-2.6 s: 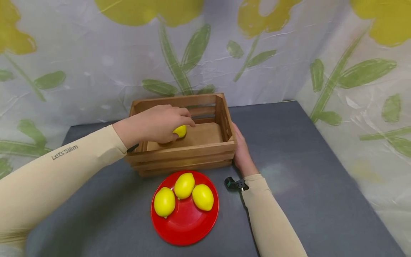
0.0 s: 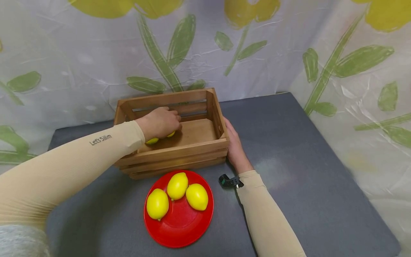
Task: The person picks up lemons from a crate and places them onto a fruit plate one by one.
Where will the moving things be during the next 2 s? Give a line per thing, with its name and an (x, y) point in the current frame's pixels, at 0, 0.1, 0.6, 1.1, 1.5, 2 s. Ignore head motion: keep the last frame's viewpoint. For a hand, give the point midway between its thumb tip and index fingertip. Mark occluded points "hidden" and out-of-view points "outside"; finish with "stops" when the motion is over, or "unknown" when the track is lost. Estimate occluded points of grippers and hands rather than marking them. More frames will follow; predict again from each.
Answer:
yellow lemon: (170, 133) (170, 133) (170, 133) (170, 129) (166, 128) (156, 132)
left hand: (170, 131) (170, 132) (169, 132) (166, 128) (164, 130) (156, 136)

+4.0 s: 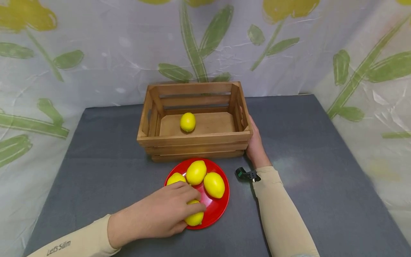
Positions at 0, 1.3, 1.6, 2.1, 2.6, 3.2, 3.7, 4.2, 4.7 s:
yellow lemon: (193, 215) (189, 212) (190, 212) (189, 206) stops
left hand: (191, 217) (189, 214) (192, 216) (194, 198) (196, 135) (196, 116) (194, 118) (192, 120) (189, 122)

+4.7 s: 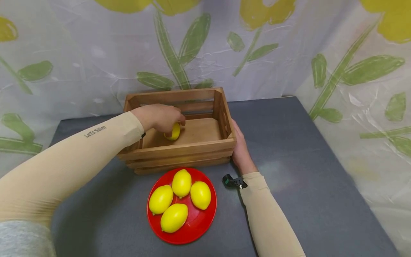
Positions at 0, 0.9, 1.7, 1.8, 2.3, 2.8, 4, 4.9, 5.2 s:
yellow lemon: (173, 131) (174, 132) (176, 132) (177, 131) (172, 121) (166, 120) (181, 193) (189, 212) (191, 214)
left hand: (173, 130) (172, 134) (174, 133) (174, 133) (173, 125) (168, 125) (184, 195) (190, 214) (194, 216)

